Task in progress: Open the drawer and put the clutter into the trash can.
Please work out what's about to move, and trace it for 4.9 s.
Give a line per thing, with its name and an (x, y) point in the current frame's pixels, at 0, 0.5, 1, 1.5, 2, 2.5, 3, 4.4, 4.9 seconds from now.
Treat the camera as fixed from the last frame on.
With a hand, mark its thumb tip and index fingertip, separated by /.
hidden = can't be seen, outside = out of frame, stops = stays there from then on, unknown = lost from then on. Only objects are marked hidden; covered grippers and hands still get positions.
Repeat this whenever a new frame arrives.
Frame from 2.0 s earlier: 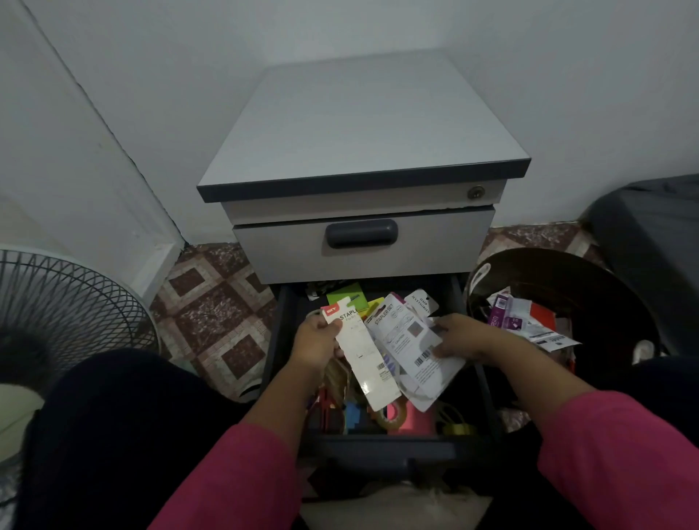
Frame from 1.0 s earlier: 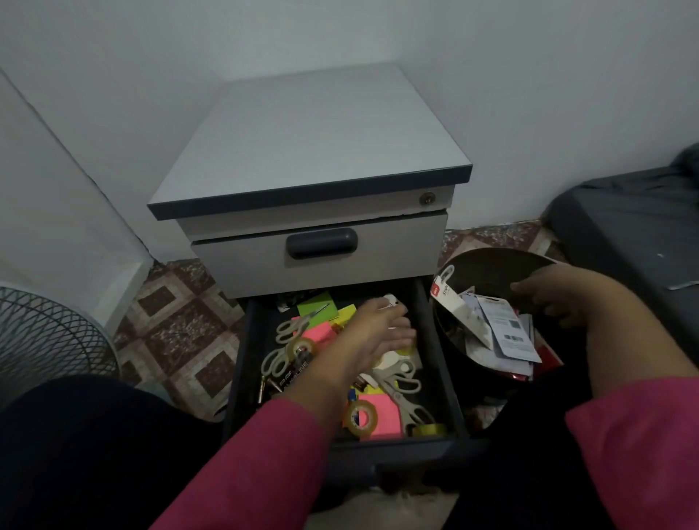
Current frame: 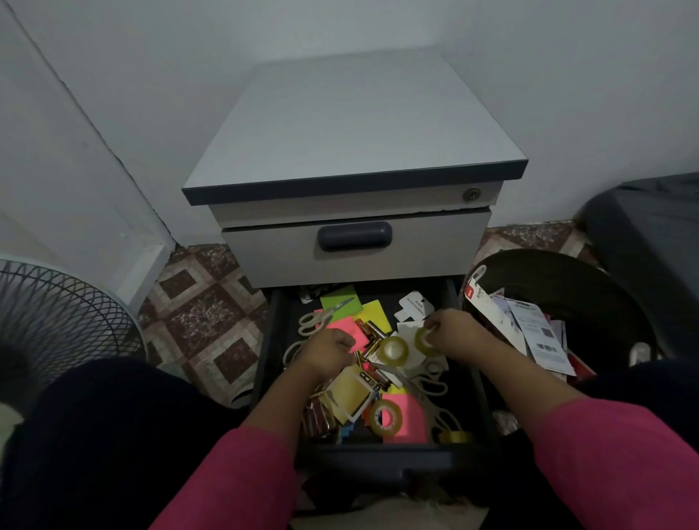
clear plastic packaging with white hang tabs: (414, 307) (414, 307) (406, 305) (405, 309) (403, 312) (401, 315) (412, 359) (416, 359) (424, 353)
small black stapler box: hidden hidden hidden hidden hidden (356, 310) (359, 363) (360, 375) (353, 355)
left hand: (351, 360)/(350, 346) (351, 346)/(353, 338) (334, 303)/(324, 287) (333, 295)/(326, 297) (327, 306)/(322, 296) (334, 319)/(333, 303) (351, 341)/(353, 336) (317, 422)/(331, 372) (329, 367)/(319, 359)
right hand: (434, 332)/(425, 326) (434, 319)/(425, 311) (404, 316)/(403, 294) (399, 313)/(401, 299) (399, 312)/(399, 295) (406, 307)/(400, 304) (415, 343)/(409, 338) (405, 365)/(414, 358) (419, 356)/(421, 360)

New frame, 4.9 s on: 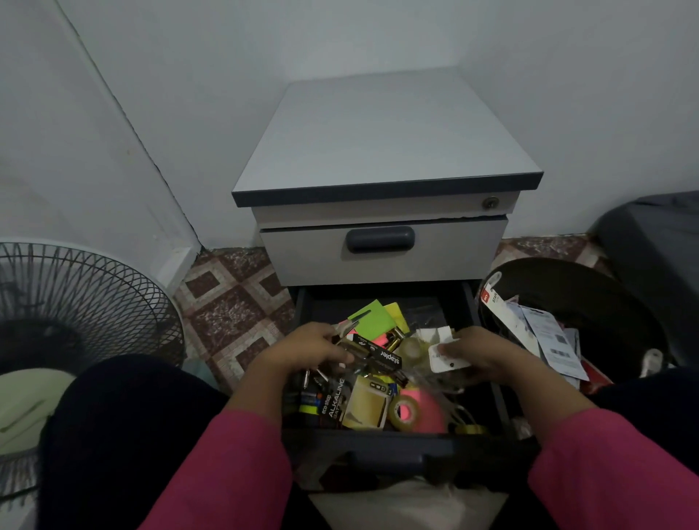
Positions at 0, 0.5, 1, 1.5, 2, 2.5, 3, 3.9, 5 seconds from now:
clear plastic packaging with white hang tabs: (440, 354) (575, 307) (568, 339) stops
small black stapler box: (372, 352) (473, 304) (444, 306) (419, 307) (419, 307) (419, 307) (419, 307) (437, 302) hidden
yellow and black alkaline battery package: (357, 401) (357, 401) (357, 401) (357, 401) (357, 396) (352, 355) (342, 333) (340, 321) (534, 329)
left hand: (353, 359)/(343, 352) (477, 308)/(466, 314) (445, 311)/(443, 299) (369, 402)/(373, 371) (357, 379)/(354, 352) (341, 350)/(335, 346) (326, 333)/(324, 335) (331, 327)/(326, 331) (506, 302)/(497, 299)
right hand: (438, 352)/(439, 356) (596, 318)/(595, 321) (546, 304)/(561, 312) (448, 361)/(447, 354) (436, 394)/(441, 376) (433, 365)/(430, 349) (422, 341)/(411, 314) (418, 331)/(422, 321) (550, 305)/(550, 295)

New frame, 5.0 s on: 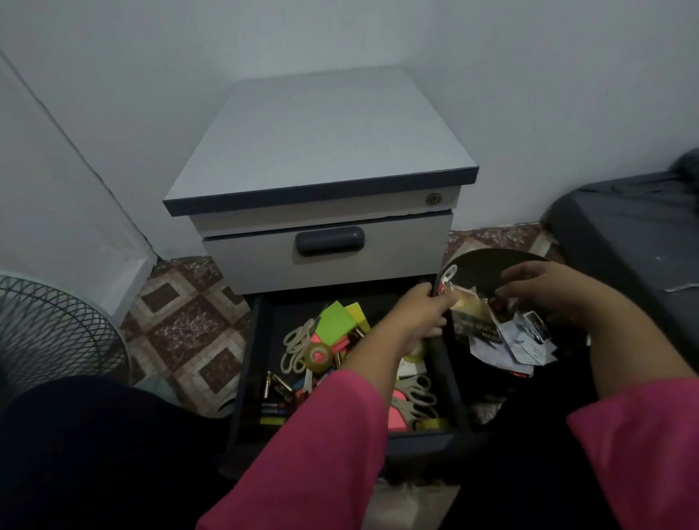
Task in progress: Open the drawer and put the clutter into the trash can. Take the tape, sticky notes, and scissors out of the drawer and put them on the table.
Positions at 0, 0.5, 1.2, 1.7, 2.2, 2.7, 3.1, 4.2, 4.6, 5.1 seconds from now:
yellowish tape roll: (371, 352) (371, 352) (371, 352) (371, 352) (371, 352) (371, 352) (362, 354) (357, 346) (336, 309) (265, 158)
yellowish tape roll: (318, 357) (318, 357) (318, 357) (318, 357) (318, 357) (318, 357) hidden hidden (313, 312) (231, 146)
yellowish tape roll: (403, 338) (403, 338) (403, 338) (403, 338) (403, 338) (379, 315) stops
stack of white note pads: (411, 364) (411, 364) (411, 364) (411, 364) (379, 347) (378, 341) (379, 341) (378, 339) (372, 297) (361, 139)
left hand: (455, 295)/(448, 292) (339, 348)/(345, 351) (327, 411)/(333, 396) (331, 400)/(330, 391) (322, 388)/(325, 390) (321, 379)/(345, 345) (334, 384)/(350, 350) (355, 349)/(355, 343) (334, 313)/(335, 310) (262, 175)/(255, 173)
right hand: (497, 295)/(497, 285) (431, 325)/(429, 319) (385, 376)/(383, 362) (387, 356)/(406, 352) (386, 355)/(414, 341) (392, 341)/(411, 334) (396, 343)/(408, 335) (392, 335)/(399, 331) (394, 289)/(396, 283) (398, 130)/(397, 127)

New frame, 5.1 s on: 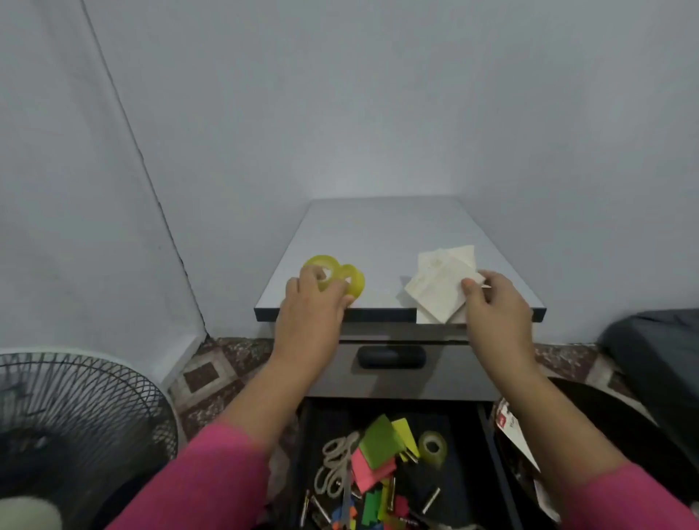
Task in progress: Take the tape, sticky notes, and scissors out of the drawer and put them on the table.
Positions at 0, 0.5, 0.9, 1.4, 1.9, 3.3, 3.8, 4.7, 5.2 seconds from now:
yellowish tape roll: (347, 281) (352, 267) (352, 267) (353, 261) (353, 252) stops
yellowish tape roll: (321, 270) (333, 244) (329, 265) (328, 257) (328, 250) stops
stack of white note pads: (444, 285) (438, 244) (427, 248) (420, 236) (417, 233) (420, 241) stops
left hand: (344, 297)/(337, 293) (338, 249)/(347, 241) (330, 262)/(334, 249) (351, 258)/(347, 252) (351, 250)/(346, 245) (366, 445)/(375, 424) outside/(361, 525) outside/(417, 508) outside/(415, 520)
right hand: (473, 275)/(469, 269) (457, 235)/(455, 249) (434, 252)/(445, 239) (424, 246)/(423, 235) (430, 242)/(428, 243) (447, 448)/(437, 440) outside (457, 520)/(449, 520) (459, 520)/(451, 523)

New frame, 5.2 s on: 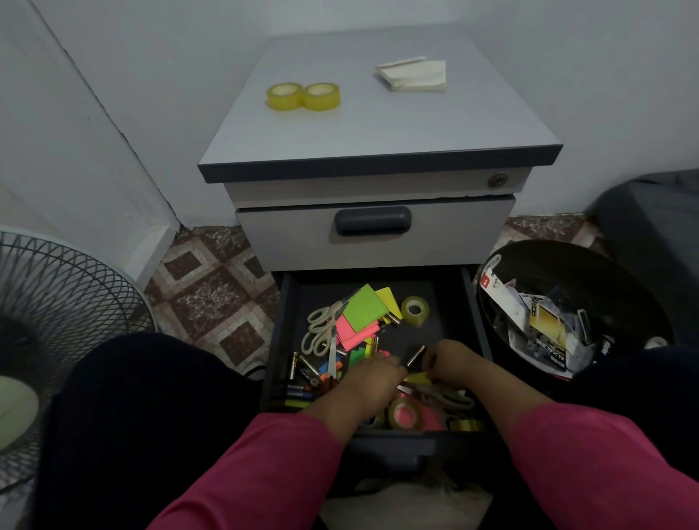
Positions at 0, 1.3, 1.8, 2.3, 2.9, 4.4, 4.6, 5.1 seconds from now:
bunch of beige-handled scissors: (437, 394) (411, 383) (388, 348) (393, 262) outside (345, 67) stops
pink-topped stack of sticky notes: (423, 412) (423, 412) (415, 401) (403, 310) (435, 40) (413, 69) stops
left hand: (388, 381)/(396, 370) (368, 373)/(367, 368) (339, 360)/(343, 365) (357, 303)/(361, 310) (320, 65)/(322, 58) (332, 64)/(321, 76) (331, 55)/(332, 66) (346, 197)/(350, 202)
right hand: (436, 367)/(429, 369) (415, 368)/(420, 377) (419, 390)/(418, 377) (419, 291)/(423, 300) (457, 37)/(450, 52) (435, 48)/(447, 40) (444, 52)/(447, 42) (418, 147)/(410, 135)

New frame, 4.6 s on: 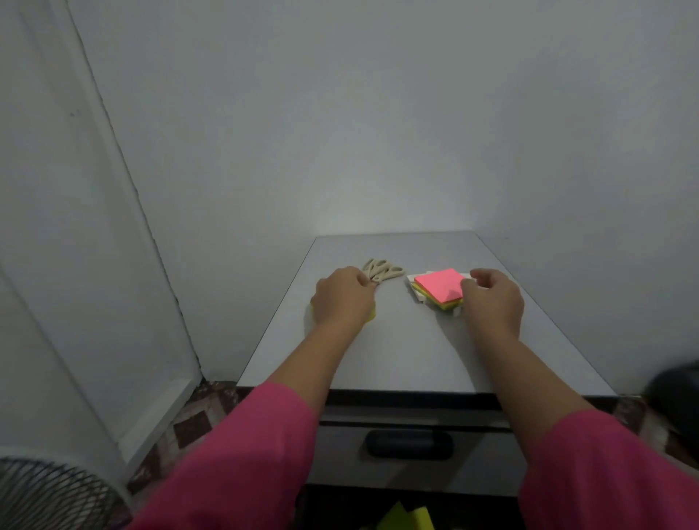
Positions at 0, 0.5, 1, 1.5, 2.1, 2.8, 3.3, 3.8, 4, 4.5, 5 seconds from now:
left hand: (369, 281)/(369, 287) (381, 442)/(385, 443) outside outside/(339, 513) outside outside outside outside outside outside outside
right hand: (470, 282)/(471, 270) (459, 394)/(450, 386) outside outside outside outside outside outside outside outside outside

